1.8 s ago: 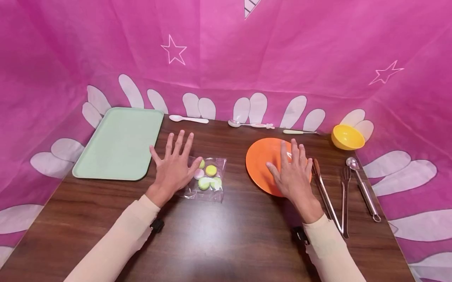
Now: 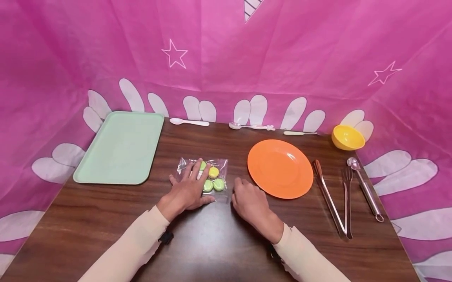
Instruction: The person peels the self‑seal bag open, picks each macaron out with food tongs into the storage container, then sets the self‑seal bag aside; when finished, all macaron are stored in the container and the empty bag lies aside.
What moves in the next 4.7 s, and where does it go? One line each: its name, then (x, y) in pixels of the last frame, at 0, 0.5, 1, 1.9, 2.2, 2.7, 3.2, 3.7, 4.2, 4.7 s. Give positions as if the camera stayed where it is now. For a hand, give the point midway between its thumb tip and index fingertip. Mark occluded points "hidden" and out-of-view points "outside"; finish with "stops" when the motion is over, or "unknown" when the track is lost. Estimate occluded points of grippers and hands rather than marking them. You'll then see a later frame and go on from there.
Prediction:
metal food tongs: (340, 199) (340, 199) (340, 199) (340, 199) (340, 199) (340, 199) (338, 196) (304, 185) (254, 183) (246, 185)
right hand: (240, 192) (234, 184) (233, 179) (245, 180) (258, 183) (306, 187) (348, 196) (318, 195) (268, 194) (260, 193)

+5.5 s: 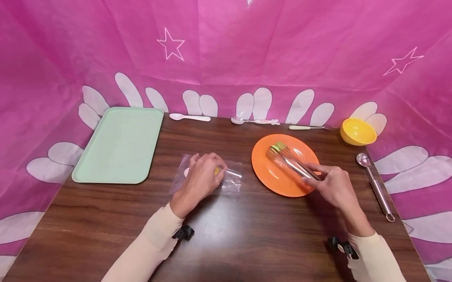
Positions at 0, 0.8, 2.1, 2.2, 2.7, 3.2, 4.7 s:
metal food tongs: (296, 165) (250, 180) (291, 168) (292, 167) (250, 185) (234, 185) (271, 187)
yellow macaron: (217, 171) (217, 171) (269, 155) stops
right hand: (309, 175) (265, 188) (305, 178) (305, 179) (267, 193) (247, 192) (289, 196)

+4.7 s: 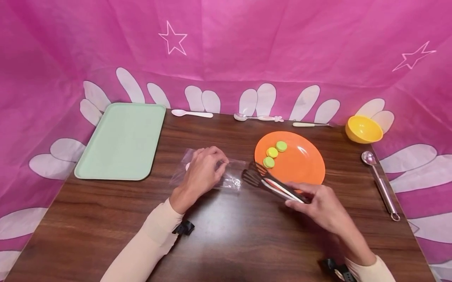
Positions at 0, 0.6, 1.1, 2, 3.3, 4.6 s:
clear self-seal plastic bag: (209, 171) (210, 170) (209, 169) (211, 170) (222, 173) (223, 174)
metal food tongs: (275, 186) (236, 175) (234, 174) (235, 179) (253, 185) (308, 183)
left hand: (231, 164) (232, 163) (233, 162) (232, 162) (244, 169) (245, 172)
right hand: (293, 195) (245, 180) (245, 179) (248, 185) (267, 193) (328, 197)

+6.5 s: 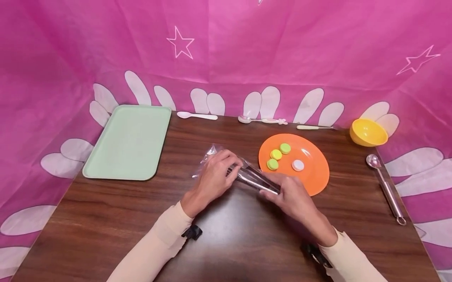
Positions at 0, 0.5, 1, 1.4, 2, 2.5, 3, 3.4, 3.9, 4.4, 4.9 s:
clear self-seal plastic bag: (227, 169) (223, 168) (219, 167) (219, 168) (227, 170) (225, 169) (239, 174) (246, 180) (240, 180) (236, 176) (235, 176)
metal food tongs: (253, 178) (245, 176) (236, 173) (235, 174) (251, 178) (245, 176) (261, 188) (264, 190) (265, 191) (272, 191) (273, 192)
pale pink macaron: hidden hidden (202, 161) (202, 161) hidden hidden hidden (240, 180) (242, 182) (246, 179) (247, 180)
green macaron: hidden hidden hidden hidden hidden hidden hidden (237, 164) (235, 164) (228, 162) (227, 162)
left hand: (245, 166) (244, 165) (242, 164) (241, 164) (244, 164) (242, 164) (249, 169) (242, 163) (227, 170) (221, 172) (221, 173)
right hand: (266, 184) (255, 181) (245, 177) (244, 177) (262, 185) (257, 183) (274, 195) (277, 196) (280, 199) (285, 201) (289, 201)

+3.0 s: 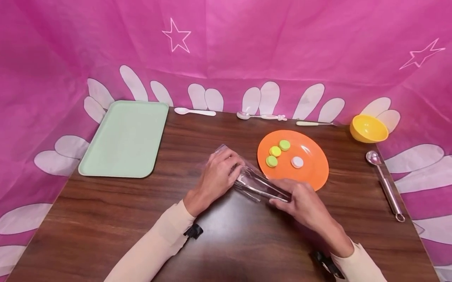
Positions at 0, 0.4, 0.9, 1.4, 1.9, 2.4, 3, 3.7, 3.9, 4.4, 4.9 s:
clear self-seal plastic bag: (237, 172) (245, 178) (239, 178) (234, 174) (234, 174) (229, 171) (225, 170) (218, 169) (216, 168) (217, 168) (226, 168)
metal food tongs: (260, 186) (263, 188) (264, 189) (271, 189) (272, 190) (313, 183) (305, 190) (281, 196) (278, 192) (267, 193) (258, 182)
pale pink macaron: hidden (239, 178) (240, 180) (244, 177) (246, 178) (289, 165) stops
green macaron: hidden (235, 162) (233, 162) (226, 159) (225, 159) (218, 159) hidden hidden hidden hidden hidden
left hand: (247, 166) (241, 161) (225, 168) (219, 170) (219, 170) (222, 167) (249, 168) (242, 172) (239, 171) (244, 172) (246, 173)
right hand: (273, 193) (276, 194) (279, 197) (284, 199) (288, 199) (330, 196) (322, 203) (298, 206) (293, 201) (281, 199) (270, 189)

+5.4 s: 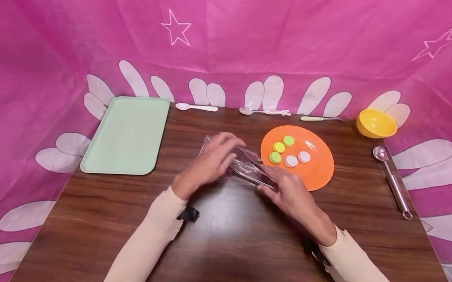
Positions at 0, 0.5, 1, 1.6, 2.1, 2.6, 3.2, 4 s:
clear self-seal plastic bag: (230, 159) (232, 160) (230, 159) (231, 155) (224, 156) (221, 154) (224, 155) (226, 157)
metal food tongs: (251, 172) (245, 166) (244, 165) (242, 161) (235, 164) (233, 161) (237, 160) (237, 162)
green macaron: hidden (221, 148) (221, 144) (218, 143) (213, 143) (212, 142) (215, 141) hidden
left hand: (244, 152) (218, 151) (225, 163) (233, 157) (210, 141) (208, 154) (221, 152) (231, 157)
right hand: (264, 178) (261, 173) (260, 172) (256, 169) (250, 168) stops

